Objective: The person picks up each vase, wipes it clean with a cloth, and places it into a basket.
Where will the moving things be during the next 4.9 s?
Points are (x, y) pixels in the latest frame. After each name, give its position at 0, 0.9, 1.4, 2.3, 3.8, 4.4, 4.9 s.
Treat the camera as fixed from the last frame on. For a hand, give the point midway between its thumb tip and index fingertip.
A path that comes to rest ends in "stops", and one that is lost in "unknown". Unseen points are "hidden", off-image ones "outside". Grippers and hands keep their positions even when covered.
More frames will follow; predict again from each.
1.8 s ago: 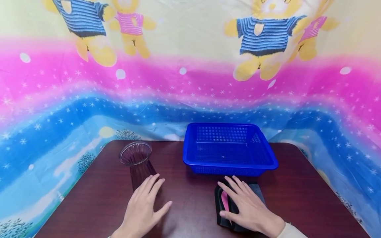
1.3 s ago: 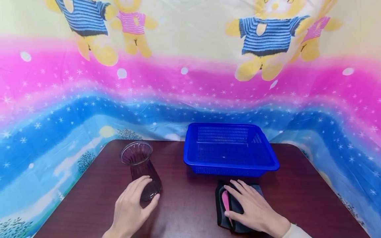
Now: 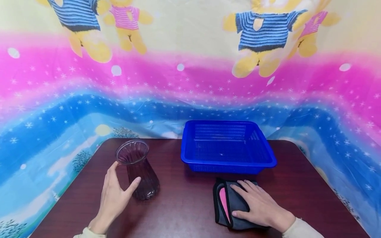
gray and pink cloth with black trim: (237, 204) (237, 204) (237, 204) (237, 207) (226, 199) (210, 193) (199, 189)
left hand: (130, 169) (137, 165) (138, 165) stops
right hand: (234, 200) (236, 202) (237, 203) (238, 209) (224, 196) (212, 191) (202, 189)

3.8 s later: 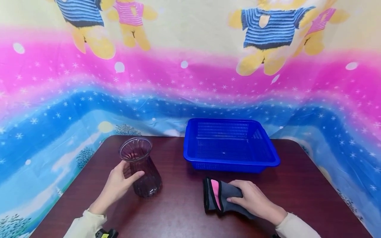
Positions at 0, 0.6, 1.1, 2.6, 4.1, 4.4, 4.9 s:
gray and pink cloth with black trim: (229, 198) (213, 191) (202, 188) (173, 178) (165, 183) (166, 185) (168, 189)
right hand: (227, 195) (214, 190) (205, 187) (176, 176) (167, 184) (168, 187) (171, 191)

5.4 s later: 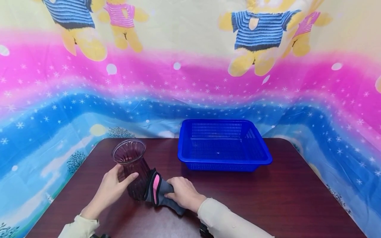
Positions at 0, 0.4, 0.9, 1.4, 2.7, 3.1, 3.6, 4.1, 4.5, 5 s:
gray and pink cloth with black trim: (163, 192) (163, 191) (160, 185) (158, 176) (158, 176) (159, 180) (161, 184) (163, 187) stops
right hand: (166, 194) (165, 192) (161, 187) (160, 177) (160, 177) (161, 181) (163, 185) (164, 189) stops

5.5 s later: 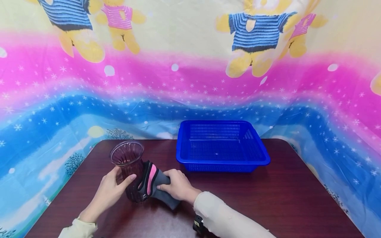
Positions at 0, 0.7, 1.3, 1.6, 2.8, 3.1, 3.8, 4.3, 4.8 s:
gray and pink cloth with black trim: (158, 183) (156, 175) (155, 173) (155, 175) (157, 183) (160, 186) (160, 188) (160, 186) (158, 181)
right hand: (159, 186) (157, 177) (156, 175) (156, 176) (158, 186) (160, 188) (160, 191) (160, 189) (158, 184)

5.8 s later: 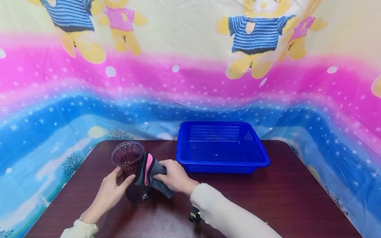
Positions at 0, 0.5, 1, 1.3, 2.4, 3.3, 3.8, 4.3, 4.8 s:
gray and pink cloth with black trim: (154, 174) (153, 175) (154, 179) (155, 181) (159, 187) (160, 188) (159, 187) (156, 180) (154, 176)
right hand: (156, 176) (154, 177) (155, 181) (156, 183) (159, 189) (160, 191) (159, 189) (157, 183) (155, 178)

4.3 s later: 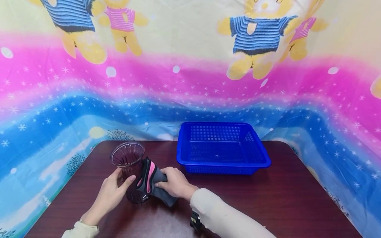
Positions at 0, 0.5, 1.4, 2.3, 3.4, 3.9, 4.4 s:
gray and pink cloth with black trim: (157, 181) (155, 177) (153, 174) (155, 180) (159, 187) (160, 188) (158, 184)
right hand: (157, 184) (156, 179) (154, 176) (156, 183) (159, 189) stops

